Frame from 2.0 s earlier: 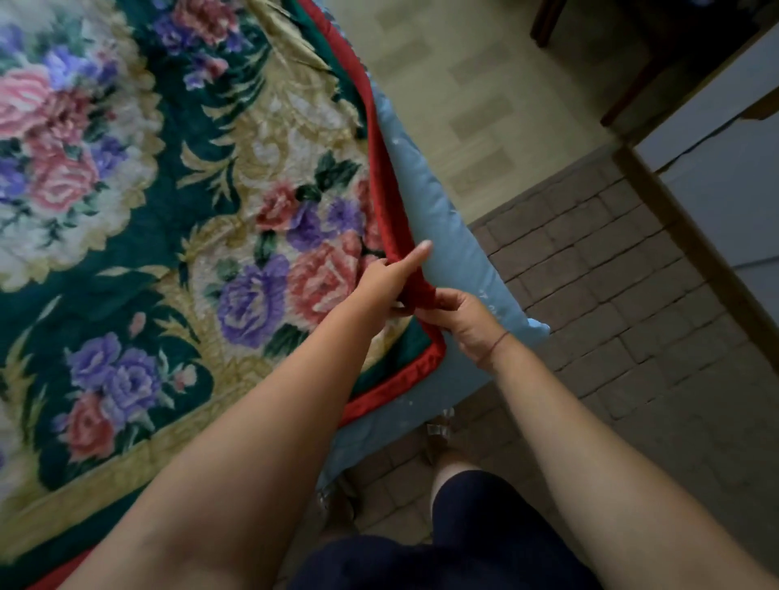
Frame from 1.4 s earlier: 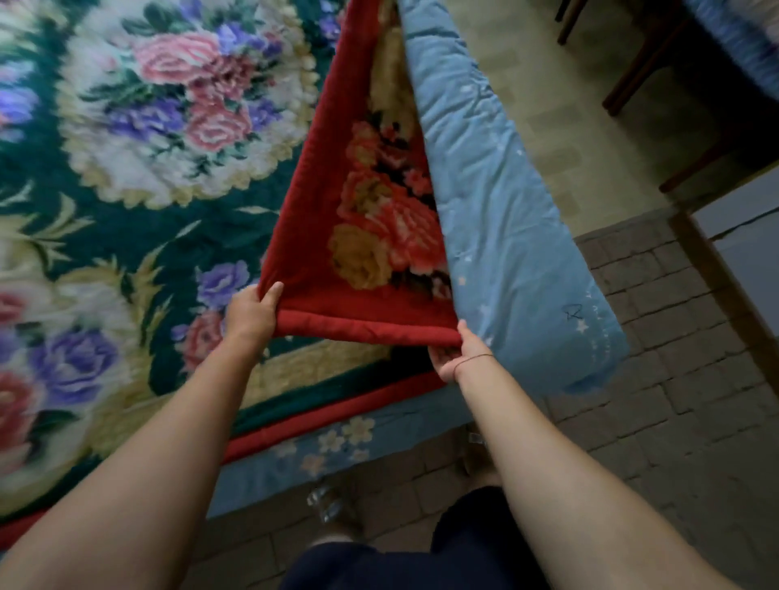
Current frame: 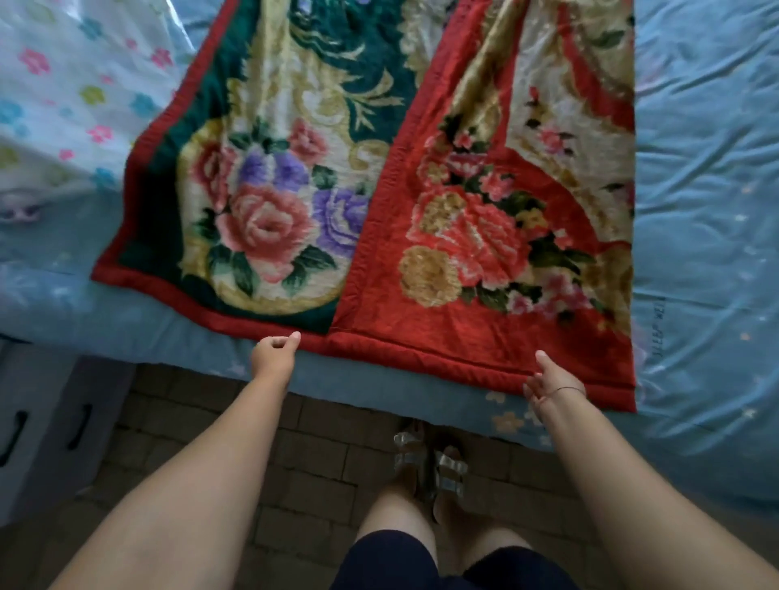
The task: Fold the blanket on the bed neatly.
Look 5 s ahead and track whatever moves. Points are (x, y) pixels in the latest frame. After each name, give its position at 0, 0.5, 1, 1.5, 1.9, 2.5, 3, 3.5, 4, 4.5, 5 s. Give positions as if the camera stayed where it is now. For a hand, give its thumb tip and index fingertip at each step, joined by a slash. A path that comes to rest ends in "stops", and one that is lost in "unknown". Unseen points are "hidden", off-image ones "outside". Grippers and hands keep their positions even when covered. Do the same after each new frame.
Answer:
red and green floral blanket: (426, 122) (334, 117) (288, 115) (383, 90) (463, 130) (505, 164) (500, 159) (486, 178) outside stops
left hand: (296, 331)/(295, 344) (142, 295)/(148, 311) (136, 244)/(137, 238) (252, 232)/(251, 216) (368, 263)/(344, 224) (364, 305)/(348, 315) (351, 313)/(341, 312) (320, 375)/(307, 372) (473, 284)/(441, 255) outside outside
right hand: (530, 350)/(530, 363) (308, 284)/(311, 294) (216, 251)/(220, 261) (295, 200)/(290, 207) (601, 316)/(593, 324) (620, 346)/(623, 356) (613, 357)/(613, 365) (567, 426)/(574, 432) (688, 382)/(742, 381) outside outside

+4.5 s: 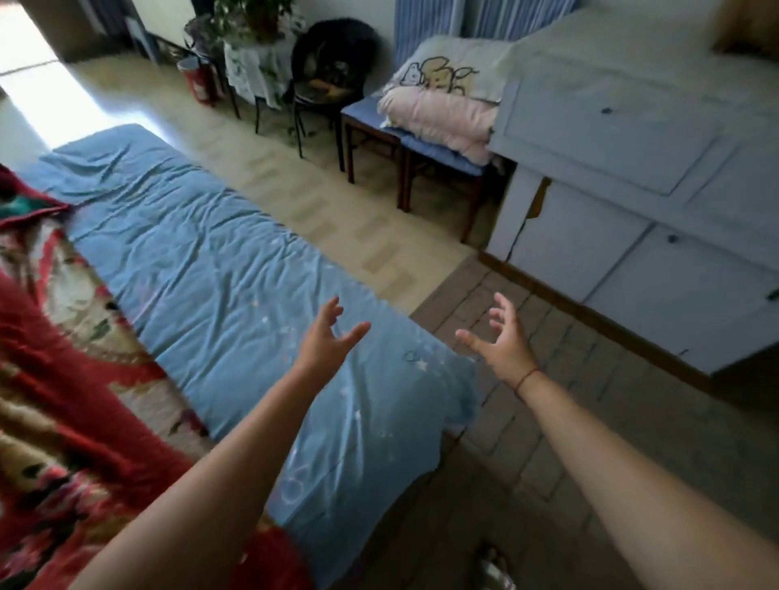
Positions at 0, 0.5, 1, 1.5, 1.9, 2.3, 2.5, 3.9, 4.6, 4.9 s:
left hand: (367, 325)/(337, 298) (525, 217)/(489, 196) (500, 122)/(472, 111) (418, 73)/(392, 70) (340, 56)/(318, 56) (267, 24)/(249, 26) (244, 17)/(227, 19) (30, 9)/(16, 15) outside outside
right hand: (457, 333)/(494, 295) (575, 214)/(602, 187) (532, 119)/(547, 98) (441, 58)/(445, 41) (357, 41)/(357, 25) (290, 17)/(290, 6) (263, 10)/(263, 2) outside outside outside

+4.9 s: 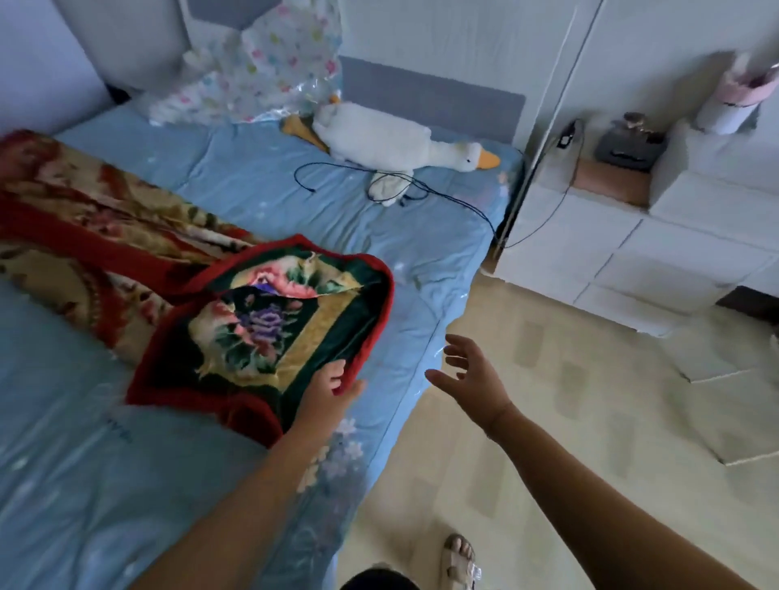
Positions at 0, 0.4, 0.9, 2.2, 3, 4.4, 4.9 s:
red and green floral blanket: (158, 262) (158, 262) (158, 262) (200, 283) (220, 291) (208, 256) (220, 284)
left hand: (363, 380)/(344, 363) (242, 378)/(224, 385) (203, 391)/(210, 405) (263, 406)/(241, 435) (284, 432)/(282, 458) (267, 259)/(286, 272) (285, 335)/(285, 358)
right hand: (425, 373)/(443, 338) (310, 325)/(316, 301) (270, 304)/(281, 293) (314, 292)/(325, 277) (362, 293)/(371, 292) (339, 255)/(320, 246) (371, 283)/(381, 267)

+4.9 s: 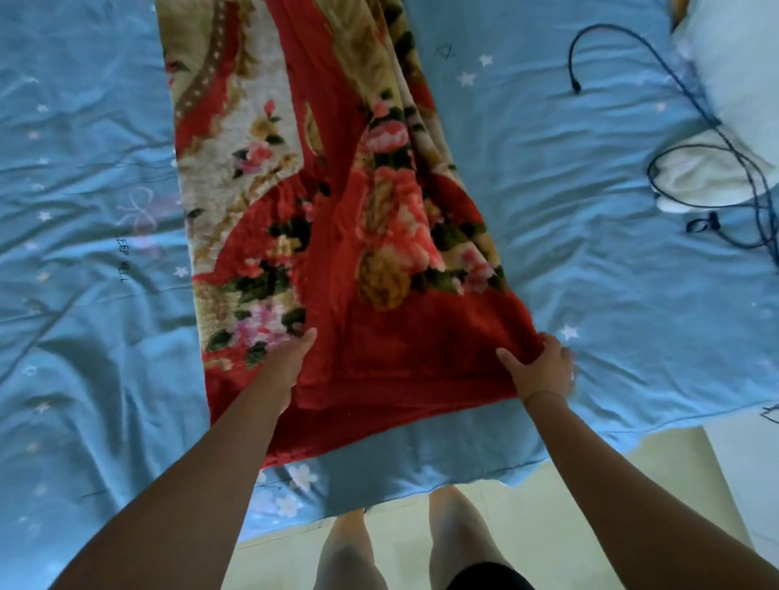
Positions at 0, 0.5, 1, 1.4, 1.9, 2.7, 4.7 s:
red and green floral blanket: (316, 170) (283, 118) (261, 95) (280, 146) (276, 161) (297, 177) outside
left hand: (316, 326)/(307, 340) (222, 337)/(223, 340) (220, 381)/(219, 394) (235, 404)/(231, 415) (247, 429)/(235, 435) (244, 423)/(239, 431) unknown
right hand: (495, 350)/(538, 333) (484, 350)/(513, 355) (463, 356)/(471, 362) (498, 372)/(508, 386) (473, 381)/(485, 387) (467, 405)/(483, 397) unknown

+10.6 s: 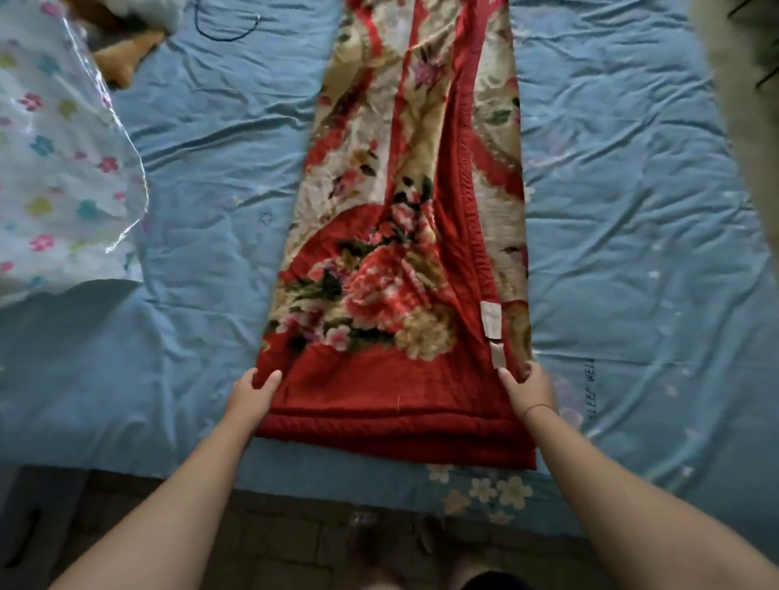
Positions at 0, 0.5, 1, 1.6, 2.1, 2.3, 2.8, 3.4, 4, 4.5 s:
red and green floral blanket: (414, 158) (406, 142) (411, 158) (403, 157) (386, 241) (387, 337) outside outside (312, 403) (362, 246)
left hand: (278, 374)/(256, 372) (274, 393)/(267, 400) (273, 398)/(268, 398) (270, 393)/(269, 392) (229, 468)/(232, 463) outside/(223, 586) outside outside (128, 453)/(144, 436) (255, 295)/(245, 291)
right hand: (495, 372)/(519, 371) (503, 354)/(504, 360) (522, 426)/(526, 439) (497, 401)/(504, 407) (540, 490)/(539, 485) outside outside outside outside/(585, 496) (490, 301)/(505, 317)

